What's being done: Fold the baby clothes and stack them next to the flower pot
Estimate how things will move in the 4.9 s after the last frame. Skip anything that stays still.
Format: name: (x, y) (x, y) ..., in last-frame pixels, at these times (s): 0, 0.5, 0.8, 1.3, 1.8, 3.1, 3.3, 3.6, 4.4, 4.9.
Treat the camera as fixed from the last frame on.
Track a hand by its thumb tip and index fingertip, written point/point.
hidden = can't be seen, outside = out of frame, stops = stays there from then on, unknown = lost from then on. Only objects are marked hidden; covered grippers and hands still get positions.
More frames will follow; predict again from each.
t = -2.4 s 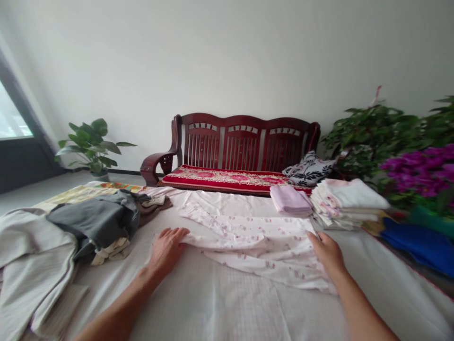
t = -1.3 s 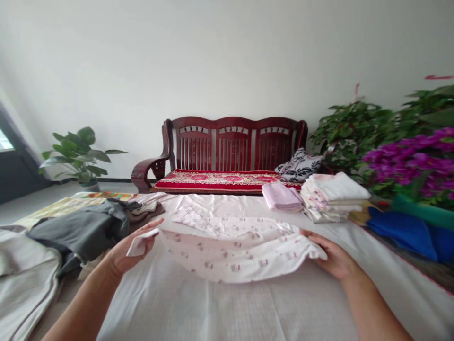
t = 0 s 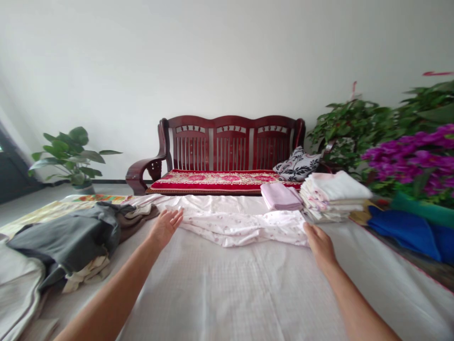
pale pink patterned baby pants: (241, 228) (242, 226) (242, 225) (242, 233) (243, 233) (245, 234) (243, 234) (239, 235) stops
left hand: (175, 213)/(173, 208) (236, 250)/(243, 245) (255, 250)/(258, 229) (245, 279)/(254, 259) (205, 234)/(203, 237) (183, 225)/(191, 224) (169, 233)/(179, 231) (146, 245)/(152, 247) (157, 231)/(158, 229) (164, 222)/(167, 221)
right hand: (304, 223)/(301, 225) (307, 221)/(309, 214) (305, 221)/(306, 213) (308, 225)/(309, 219) (308, 227)/(307, 221) (255, 256)/(252, 253) (258, 255)/(254, 255) (256, 253)/(253, 255) (255, 249)/(255, 255) (257, 253)/(255, 256)

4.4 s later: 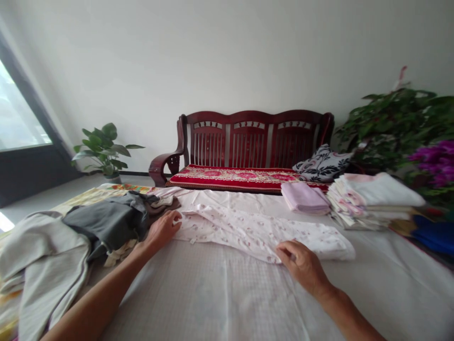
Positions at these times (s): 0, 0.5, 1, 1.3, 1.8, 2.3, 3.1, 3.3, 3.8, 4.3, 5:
pale pink patterned baby pants: (259, 236) (256, 233) (253, 236) (253, 236) (252, 235) (252, 233) (250, 243) (248, 244) (248, 245) (253, 250) (251, 250)
left hand: (179, 222)/(180, 220) (185, 213)/(188, 213) (173, 226)/(176, 226) (168, 234)/(176, 229) (169, 233)/(172, 235) (172, 230)/(173, 230) (174, 216)/(171, 215) (174, 224)/(169, 215) (172, 223)/(169, 215) (173, 228)/(174, 219) (174, 235)/(175, 236)
right hand: (277, 249)/(277, 255) (279, 254)/(276, 256) (284, 259)/(284, 266) (285, 269)/(279, 264) (295, 263)/(284, 262) (290, 251)/(286, 252) (300, 212)/(295, 215) (325, 227)/(323, 227) (328, 243)/(332, 242) (345, 246)/(348, 241) (335, 272)/(323, 267)

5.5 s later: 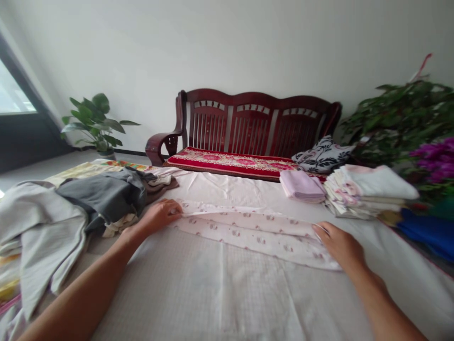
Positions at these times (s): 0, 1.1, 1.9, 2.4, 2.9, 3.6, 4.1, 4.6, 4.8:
left hand: (181, 215)/(181, 214) (167, 214)/(169, 213) (164, 218)/(165, 217) (167, 211)/(169, 211) (172, 202)/(170, 199) (169, 213)/(168, 213) (165, 218)/(166, 219) (208, 222)/(221, 225) (240, 231)/(249, 225)
right hand: (315, 226)/(316, 230) (348, 248)/(338, 243) (358, 265)/(343, 262) (353, 264)/(345, 263) (348, 236)/(344, 235) (352, 256)/(343, 256) (352, 260)/(342, 262) (300, 228)/(290, 218) (276, 239)/(273, 222)

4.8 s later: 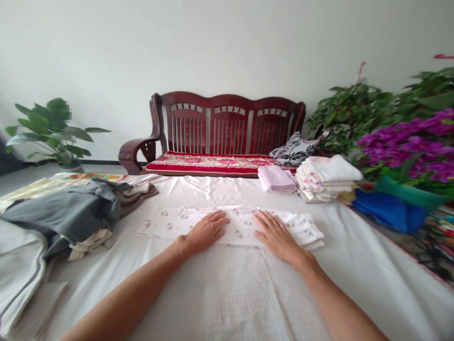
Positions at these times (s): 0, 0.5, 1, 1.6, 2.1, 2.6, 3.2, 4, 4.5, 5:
left hand: (222, 229)/(230, 222) (195, 231)/(201, 216) (173, 223)/(172, 209) (237, 202)/(240, 199) (247, 204)/(245, 206) (252, 206)/(250, 211) (244, 202)/(242, 200) (228, 213)/(226, 201) (160, 212)/(157, 205) (145, 210)/(146, 211)
right hand: (256, 231)/(253, 215) (282, 225)/(282, 214) (288, 223)/(288, 214) (254, 232)/(246, 229) (254, 231)/(246, 229) (255, 231)/(247, 230) (253, 231)/(248, 229) (255, 229)/(247, 226) stops

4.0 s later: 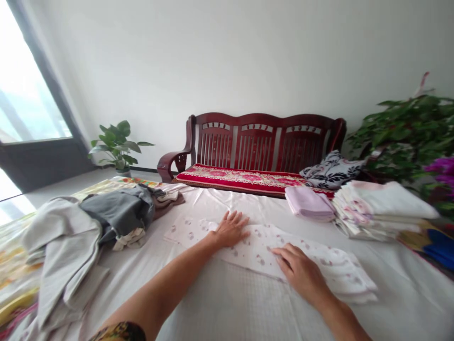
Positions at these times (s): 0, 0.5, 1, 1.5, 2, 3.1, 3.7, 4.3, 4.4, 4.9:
left hand: (249, 233)/(248, 219) (185, 220)/(183, 213) (173, 217)/(174, 218) (172, 219)/(175, 218) (200, 232)/(203, 220) (199, 234)/(201, 223) (204, 246)/(207, 241) (203, 241)/(199, 244) (202, 241)/(199, 244) (197, 234)/(196, 238)
right hand: (280, 257)/(271, 252) (279, 256)/(272, 252) (280, 255)/(273, 251) (281, 255)/(274, 252) (365, 263)/(367, 266) unknown

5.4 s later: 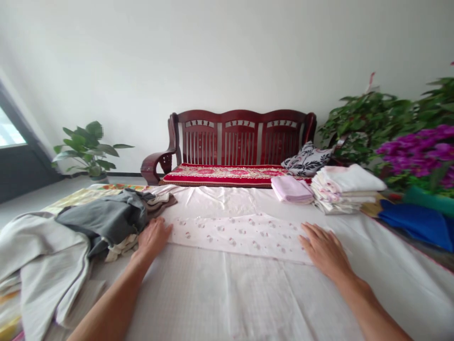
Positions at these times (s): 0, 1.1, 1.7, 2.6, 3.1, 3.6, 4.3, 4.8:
pale pink patterned baby pants: (245, 237) (278, 237) (284, 239) stops
left hand: (170, 224)/(164, 223) (239, 228)/(238, 213) (267, 242)/(267, 220) (256, 243)/(258, 230) (260, 249)/(260, 234) (261, 250)/(261, 233) (260, 248)/(260, 232) (246, 224)/(240, 225)
right hand: (303, 238)/(300, 227) (265, 241)/(258, 233) (267, 232)/(262, 230) (316, 228)/(313, 233) (323, 235)/(324, 240) (325, 240)/(330, 247) (325, 244)/(331, 247) (322, 243)/(335, 246)

